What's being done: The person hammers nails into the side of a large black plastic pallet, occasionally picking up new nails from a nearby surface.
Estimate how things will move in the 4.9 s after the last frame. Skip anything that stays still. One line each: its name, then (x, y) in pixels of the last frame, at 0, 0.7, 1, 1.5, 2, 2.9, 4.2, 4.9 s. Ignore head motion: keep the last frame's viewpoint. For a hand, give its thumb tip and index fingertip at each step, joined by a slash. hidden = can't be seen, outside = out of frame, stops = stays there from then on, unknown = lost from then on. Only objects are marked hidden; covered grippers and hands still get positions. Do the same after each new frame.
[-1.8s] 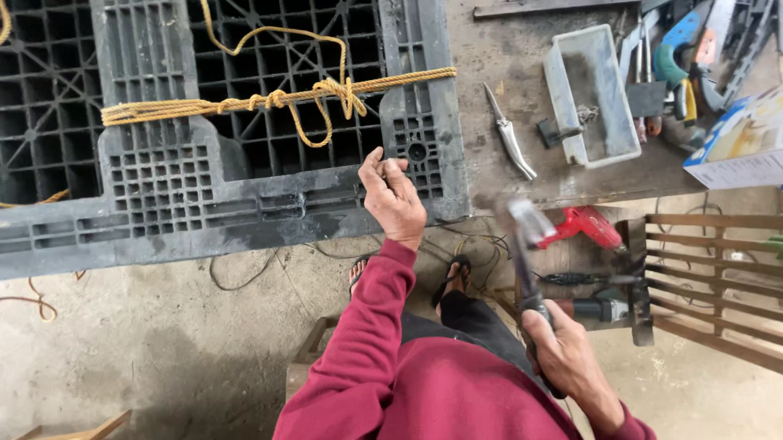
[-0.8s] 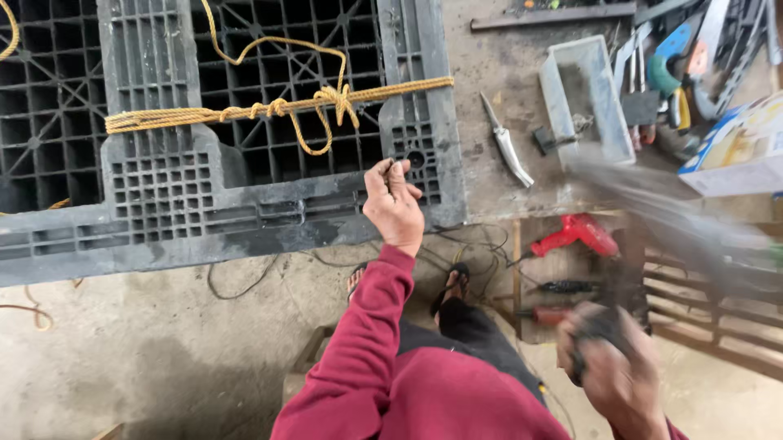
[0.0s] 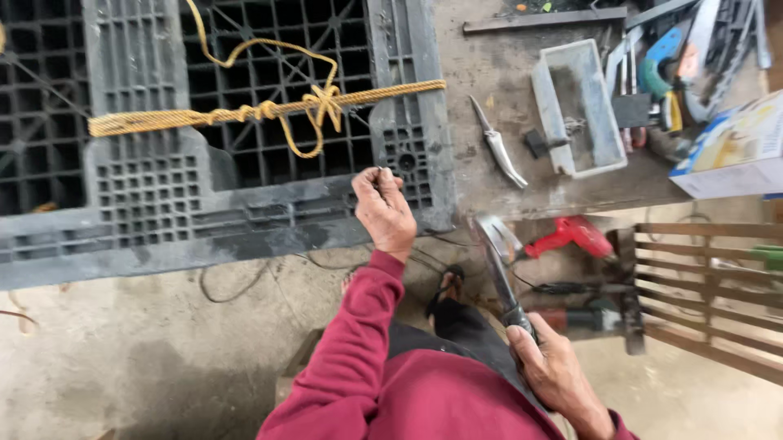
claw hammer with black grip: (507, 293) (498, 265) (458, 299) (422, 308) (426, 307) (425, 297) (429, 324) (478, 318)
bunch of dark nails: (377, 185) (360, 199) (337, 256) (328, 268) hidden hidden hidden (314, 195)
single steel nail: hidden hidden hidden hidden (368, 224) (386, 230) (387, 230) hidden
left hand: (385, 171)/(381, 172) (347, 172)/(352, 179) (325, 230)/(328, 235) (341, 235)/(352, 243) (363, 232)/(369, 227) (379, 235)/(385, 225) (381, 235)/(387, 228) (321, 178)/(320, 178)
right hand: (519, 326)/(522, 342) (504, 299)/(508, 312) (460, 337)/(464, 339) (409, 349)/(409, 355) (412, 347)/(414, 350) (415, 336)/(417, 347) (420, 364)/(432, 361) (448, 365)/(447, 358)

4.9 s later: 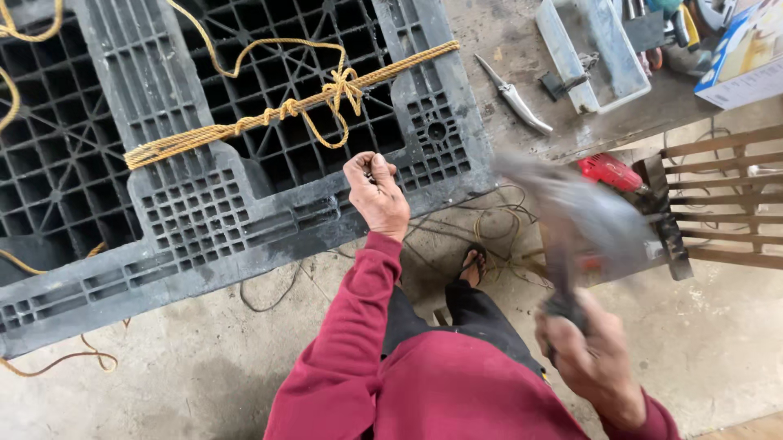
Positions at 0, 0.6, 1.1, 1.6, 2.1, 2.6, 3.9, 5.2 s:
claw hammer with black grip: (563, 269) (688, 385) (675, 308) (539, 262) (504, 261) (502, 255) (550, 272) (540, 256)
left hand: (376, 157)/(373, 159) (375, 159)/(370, 154) (372, 158)/(372, 158) (369, 156)/(369, 154) (370, 158)/(367, 150) (375, 159)/(369, 149) (387, 203)/(398, 217) (382, 231)/(391, 249)
right hand: (542, 319)/(537, 314) (627, 380)/(600, 335) (598, 341)/(581, 314) (581, 261)/(595, 271) (522, 282)/(528, 285) (516, 289)/(530, 292) (568, 306)/(573, 312) (559, 285)/(562, 294)

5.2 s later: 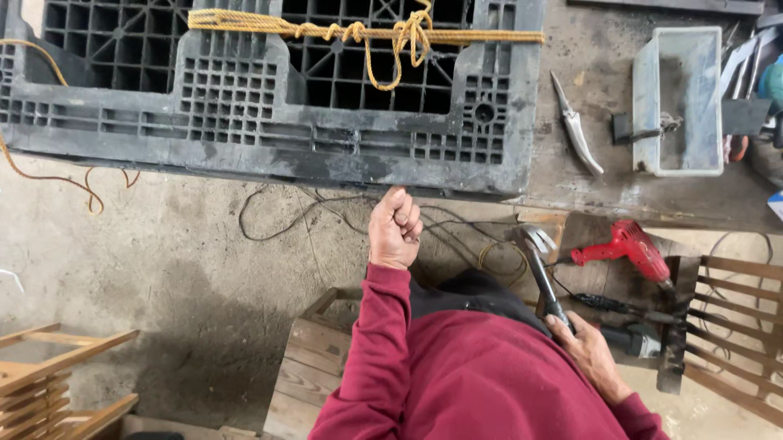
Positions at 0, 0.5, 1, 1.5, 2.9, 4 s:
claw hammer with black grip: (543, 284) (544, 283) (566, 234) (525, 230) (552, 178) (552, 185)
bunch of dark nails: hidden hidden (438, 267) (479, 173) hidden hidden
left hand: (394, 186)/(395, 205) (395, 200)/(411, 187) (443, 240)/(453, 235) (470, 135)/(484, 134) (515, 74)/(513, 67) (522, 71)/(518, 63)
right hand: (548, 318)/(549, 330) (551, 323)/(553, 334) (566, 276)/(569, 278) (537, 261)/(544, 260) (557, 197)/(555, 211) (553, 200)/(554, 213)

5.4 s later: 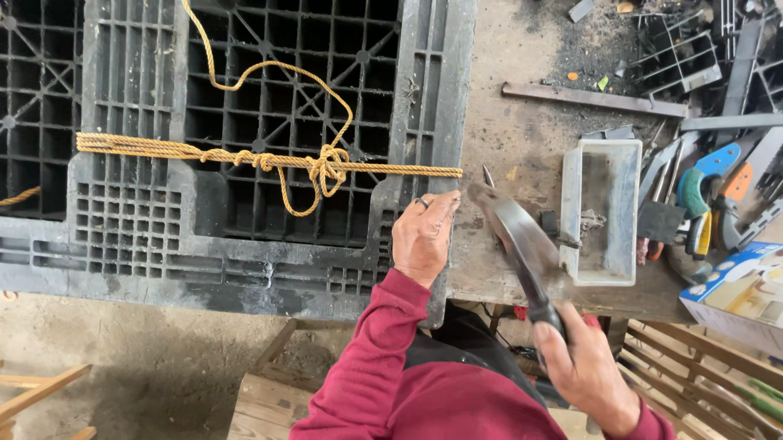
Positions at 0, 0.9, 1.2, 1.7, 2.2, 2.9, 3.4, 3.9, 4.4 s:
claw hammer with black grip: (529, 281) (603, 324) (549, 270) (580, 278) (659, 267) (516, 257) (536, 244) (590, 241) (502, 275)
left hand: (453, 206)/(456, 192) (412, 174)/(400, 146) (385, 106)/(377, 99) (376, 109)/(375, 102) (375, 110)/(374, 102) (383, 112)/(382, 102) (379, 110)/(376, 103) (379, 107)/(377, 98) (370, 104)/(370, 96)
right hand: (540, 324)/(543, 324) (570, 352)/(561, 337) (547, 315)/(556, 308) (572, 330)/(553, 324) (585, 323)/(579, 312) (536, 299)/(549, 304) (565, 307)/(565, 298) (587, 295)/(570, 295) (507, 308)/(510, 307)

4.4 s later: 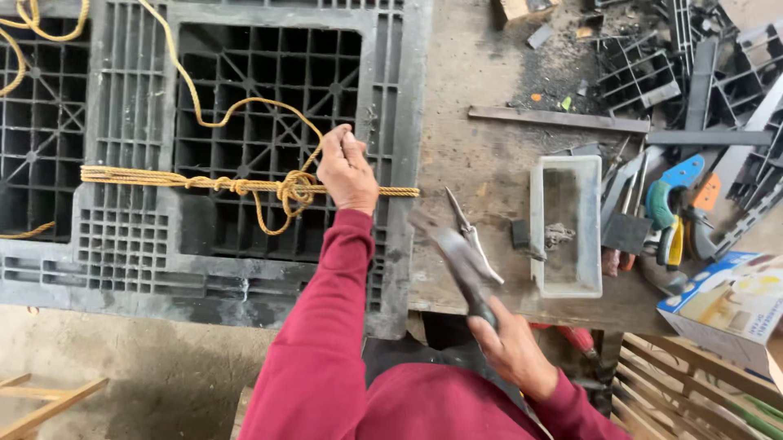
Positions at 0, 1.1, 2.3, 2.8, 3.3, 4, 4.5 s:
claw hammer with black grip: (470, 287) (465, 291) (229, 354) (200, 347) (143, 376) (110, 396) (113, 406)
left hand: (346, 135)/(346, 128) (410, 256)/(407, 225) (1, 330)/(13, 330) (11, 313)/(22, 313) (14, 355)/(16, 346) (8, 317)/(26, 313) (17, 351)/(20, 345)
right hand: (473, 318)/(478, 318) (466, 320)/(467, 338) (216, 389)/(226, 394) (193, 381)/(208, 382) (118, 417)/(131, 414) (82, 428)/(99, 430) outside

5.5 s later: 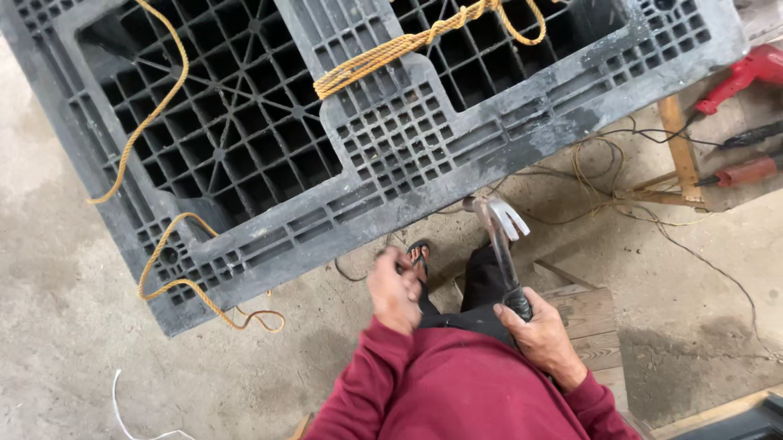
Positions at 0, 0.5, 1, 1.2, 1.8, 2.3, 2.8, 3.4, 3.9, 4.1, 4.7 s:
claw hammer with black grip: (504, 263) (507, 282) (517, 272) (533, 252) (523, 247) (525, 245) (528, 245) (529, 243) (532, 237) (540, 254) (545, 247)
single steel nail: hidden hidden hidden (427, 211) (460, 181) stops
left hand: (388, 250)/(393, 256) (329, 240)/(336, 242) (362, 248)/(370, 253) (434, 228)/(433, 221) (461, 189)/(462, 178) stops
right hand: (498, 305)/(507, 309) (510, 326)/(518, 320) (513, 318)/(523, 317) (536, 289)/(531, 290) (532, 281)/(538, 285) (531, 283)/(533, 289) (534, 282)/(542, 294) (535, 278)/(539, 289) (540, 275)/(546, 285) (551, 293)/(551, 285) (562, 290)/(565, 285)

